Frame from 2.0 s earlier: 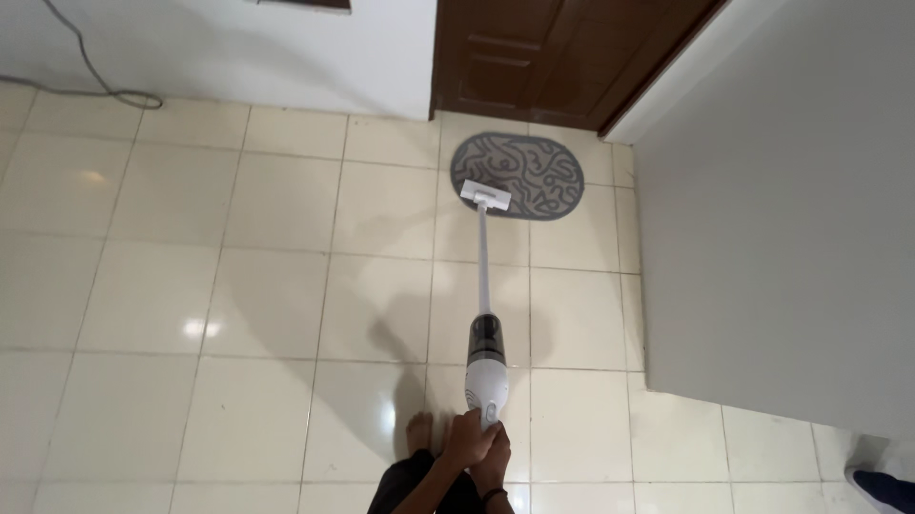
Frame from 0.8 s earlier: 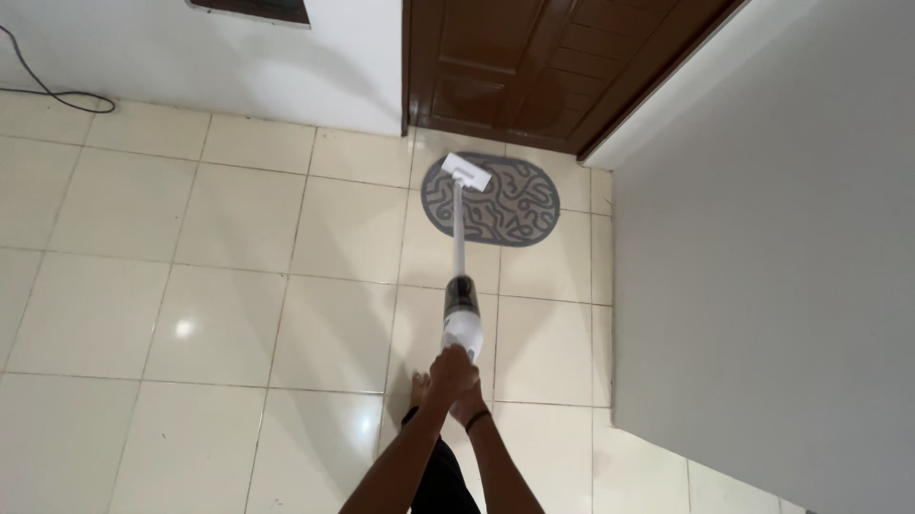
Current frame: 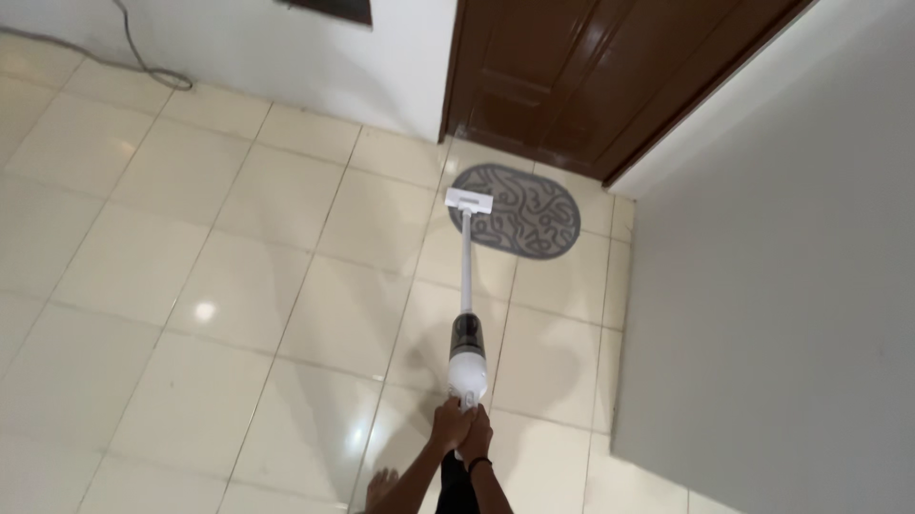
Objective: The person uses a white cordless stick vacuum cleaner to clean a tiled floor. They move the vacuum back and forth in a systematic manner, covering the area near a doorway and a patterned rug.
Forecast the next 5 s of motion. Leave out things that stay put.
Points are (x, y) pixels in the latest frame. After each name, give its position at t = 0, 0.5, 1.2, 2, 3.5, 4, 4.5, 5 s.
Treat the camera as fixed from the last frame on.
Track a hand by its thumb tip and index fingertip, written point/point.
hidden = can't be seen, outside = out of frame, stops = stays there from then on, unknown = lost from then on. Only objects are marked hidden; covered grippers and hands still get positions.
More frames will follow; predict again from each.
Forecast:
white cordless stick vacuum cleaner: (466, 330) (480, 281) (487, 322) (459, 321) (404, 367) (395, 423) (385, 499) (377, 511)
left hand: (480, 402)/(467, 397) (503, 354)/(483, 355) (510, 391)/(491, 397) (484, 380)/(484, 389) (411, 450)/(407, 451) (407, 512)/(404, 508) outside outside
right hand: (450, 406)/(465, 392) (473, 364)/(480, 354) (479, 402)/(480, 404) (467, 413)/(484, 395) (385, 462)/(385, 456) outside outside outside

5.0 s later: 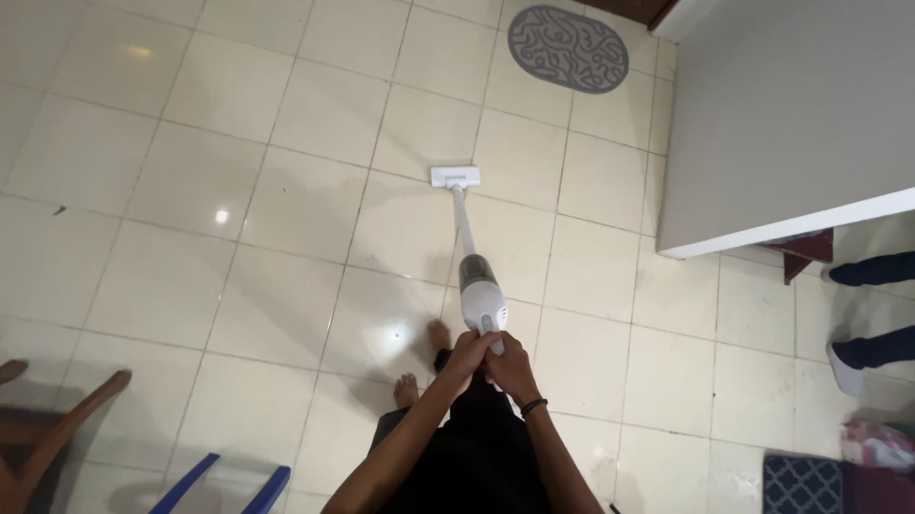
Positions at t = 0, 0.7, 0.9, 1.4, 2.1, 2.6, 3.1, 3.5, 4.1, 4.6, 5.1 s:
white cordless stick vacuum cleaner: (475, 268) (488, 191) (494, 190) (494, 216) (468, 297) (468, 261) (463, 194) (456, 208) (396, 252) (386, 222) (382, 154)
left hand: (496, 333)/(499, 341) (513, 249)/(508, 253) (521, 248)/(500, 244) (522, 273)/(499, 272) (500, 352)/(478, 358) (496, 316)/(495, 331) (491, 246)/(483, 258) (484, 268)/(468, 279) (433, 316)/(425, 323) (409, 280)/(416, 289) (395, 206)/(396, 212)
right hand: (485, 344)/(486, 346) (504, 249)/(495, 255) (513, 243)/(501, 243) (508, 269)/(495, 272) (484, 367)/(476, 370) (487, 325)/(486, 333) (479, 257)/(474, 259) (464, 265)/(456, 271) (420, 323)/(410, 329) (400, 290)/(396, 288) (397, 212)/(385, 215)

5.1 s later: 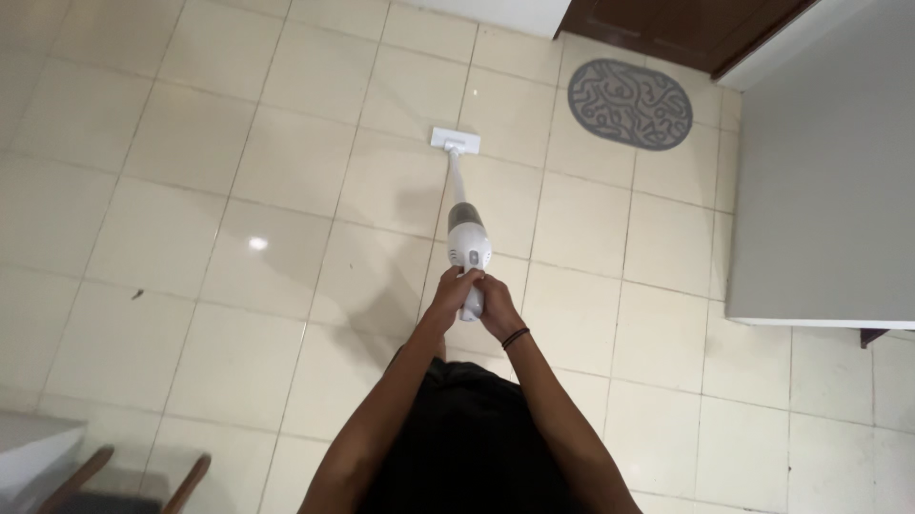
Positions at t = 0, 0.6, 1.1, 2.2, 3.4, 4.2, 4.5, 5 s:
white cordless stick vacuum cleaner: (463, 217) (470, 254) (442, 369) (416, 266) (388, 367) (401, 325) (398, 258) (396, 223)
left hand: (478, 274)/(475, 275) (495, 318)/(481, 317) (458, 439)/(454, 431) (428, 328)/(420, 325) (416, 442)/(399, 432) (427, 388)/(418, 397) (417, 314)/(411, 325) (415, 280)/(400, 280)
right hand: (479, 279)/(465, 280) (494, 317)/(475, 316) (462, 447)/(440, 453) (420, 336)/(415, 331) (399, 451)/(383, 455) (406, 399)/(399, 406) (398, 323)/(393, 326) (398, 281)/(389, 287)

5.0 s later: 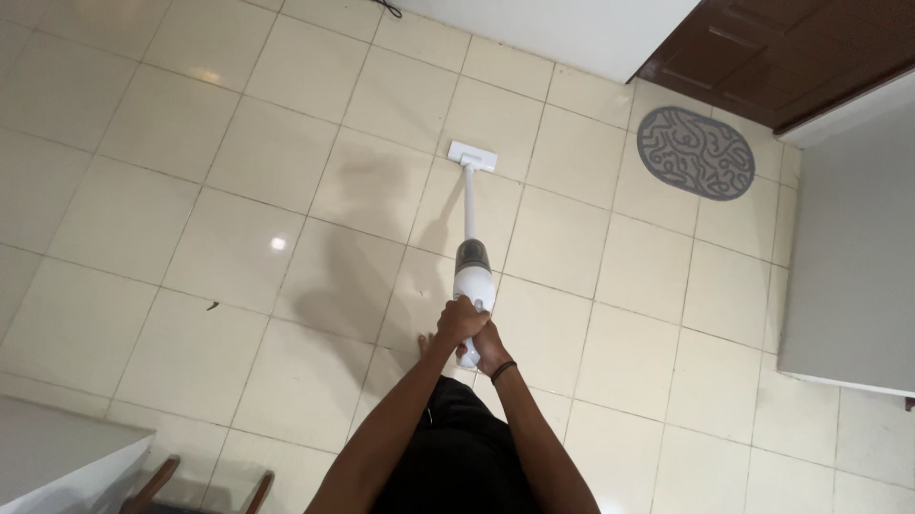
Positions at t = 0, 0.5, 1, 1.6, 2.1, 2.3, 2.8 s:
white cordless stick vacuum cleaner: (472, 254) (461, 313) (448, 423) (459, 361) (458, 279) (456, 282) (440, 348)
left hand: (486, 314)/(467, 311) (476, 382)/(459, 375) (468, 507)/(449, 498) (461, 425)/(467, 432) (467, 334)/(457, 332) (466, 338)/(456, 340) (452, 408)/(439, 410)
right hand: (471, 315)/(461, 319) (459, 385)/(447, 392) outside (462, 439)/(467, 437) (470, 336)/(452, 336) (467, 338)/(447, 339) (453, 410)/(428, 407)

